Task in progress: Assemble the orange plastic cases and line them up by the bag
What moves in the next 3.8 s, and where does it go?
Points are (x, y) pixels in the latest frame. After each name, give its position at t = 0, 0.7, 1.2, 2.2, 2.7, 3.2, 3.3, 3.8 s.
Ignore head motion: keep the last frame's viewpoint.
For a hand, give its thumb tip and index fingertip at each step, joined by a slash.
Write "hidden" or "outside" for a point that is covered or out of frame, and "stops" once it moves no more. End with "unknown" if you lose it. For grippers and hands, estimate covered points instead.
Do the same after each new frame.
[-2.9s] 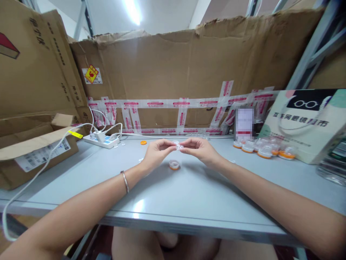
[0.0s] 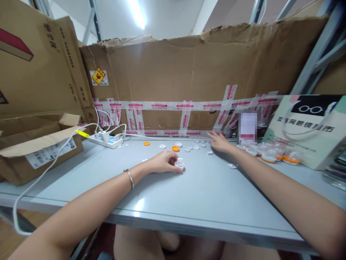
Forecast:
orange case base with white ring: (180, 165) (178, 158) (180, 152) (182, 155) (180, 148) (180, 149) (180, 150) (183, 156)
small white plastic insert: (180, 161) (178, 155) (180, 149) hidden hidden hidden hidden hidden
clear plastic lid: hidden (212, 133) (187, 139) (183, 149) (183, 145) (184, 146) (184, 147) (186, 153)
left hand: (184, 172)/(180, 166) (183, 164)/(180, 158) (185, 157)/(185, 152) (185, 158)/(184, 153) (185, 153)/(179, 144) (186, 154)/(186, 151) (186, 155)/(186, 152) (187, 161)/(188, 160)
right hand: (210, 141)/(206, 135) (210, 134)/(210, 132) (191, 140)/(190, 138) (184, 149)/(186, 149) (187, 145)/(191, 139) (186, 148)/(184, 145) (187, 149)/(183, 147) (189, 154)/(182, 152)

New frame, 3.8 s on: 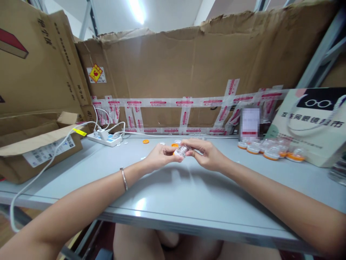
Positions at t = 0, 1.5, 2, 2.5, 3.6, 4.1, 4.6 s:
orange case base with white ring: (179, 154) (177, 149) (177, 152) (184, 151) (180, 149) (179, 148) (239, 147)
clear plastic lid: (183, 150) hidden hidden (186, 144) (184, 144) (183, 142) hidden
left hand: (184, 159)/(185, 158) (176, 141)/(177, 155) (178, 145)/(176, 159) (183, 141)/(193, 156) (187, 151)/(186, 150) (185, 149)/(181, 148) (173, 140)/(171, 139)
right hand: (186, 152)/(178, 149) (182, 139)/(185, 150) (182, 144)/(187, 151) (186, 134)/(185, 138) (182, 146)/(180, 139) (180, 146)/(182, 142) (230, 141)/(232, 135)

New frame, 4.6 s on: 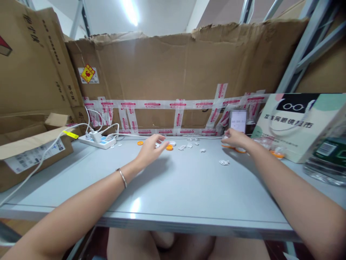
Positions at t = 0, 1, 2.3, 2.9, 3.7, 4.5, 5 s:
orange round case base: (140, 143) (152, 142) (178, 169) (180, 158) (176, 163) stops
left hand: (168, 141)/(166, 140) (152, 144)/(152, 145) (153, 145)/(155, 146) (173, 157)/(174, 154) (173, 163)/(174, 163) (134, 160)/(135, 159) (136, 163)/(137, 161)
right hand: (221, 141)/(223, 136) (215, 127)/(215, 126) (181, 174)/(177, 168) (182, 163)/(180, 157) (175, 166)/(175, 166) (177, 170)/(175, 163) (176, 168)/(174, 163)

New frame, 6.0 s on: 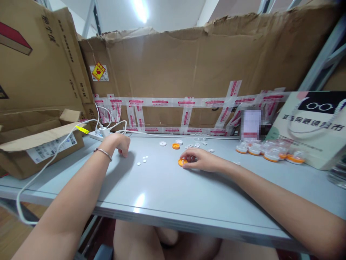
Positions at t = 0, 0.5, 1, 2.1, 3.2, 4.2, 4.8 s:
left hand: (125, 157)/(124, 156) (124, 156)/(123, 156) (128, 152)/(127, 154) (177, 162)/(179, 163) (176, 160)/(179, 162) stops

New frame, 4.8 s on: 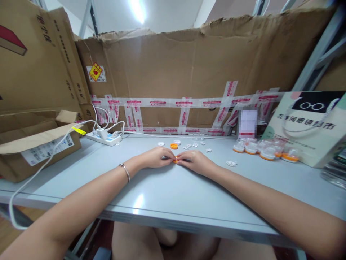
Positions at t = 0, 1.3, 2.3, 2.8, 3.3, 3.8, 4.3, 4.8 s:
tiny white gear: (143, 161) (143, 161) (143, 161) (143, 161) (143, 161) (143, 161) (144, 160) (176, 152)
left hand: (172, 161)/(178, 163) (164, 148)/(169, 150) (144, 157)/(148, 156) (172, 156)/(173, 158) (172, 162)/(175, 164) (141, 160)/(142, 157) (142, 161)/(144, 160) (178, 152)/(175, 153)
right hand: (178, 162)/(175, 164) (178, 162)/(178, 159) (177, 163)/(175, 158) (176, 162)/(173, 158) (176, 163)/(173, 156) (177, 163)/(175, 157) (176, 161)/(175, 155) (177, 155)/(174, 154)

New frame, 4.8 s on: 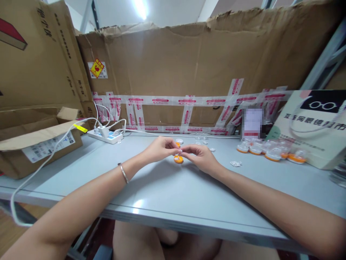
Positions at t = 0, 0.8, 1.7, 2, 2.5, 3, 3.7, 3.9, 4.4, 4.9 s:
white round cap: (180, 141) (180, 141) (180, 141) (180, 141) (180, 141) (180, 141) (182, 136) (178, 142) (175, 150) (176, 151)
left hand: (181, 151)/(178, 153) (177, 162)/(179, 161) (176, 162)/(178, 163) (177, 164)/(178, 164) (179, 164)/(177, 163) (177, 144)/(175, 146) (185, 138)/(185, 134) (180, 145)/(182, 140) (177, 153)/(181, 147) (177, 154)/(180, 149)
right hand: (180, 154)/(177, 153) (184, 158)/(180, 161) (183, 163)/(180, 163) (181, 164)/(182, 166) (183, 164)/(181, 164) (181, 166)/(179, 158) (183, 162)/(180, 154) (183, 161)/(179, 153) (181, 159)/(178, 152) (179, 160)/(175, 153)

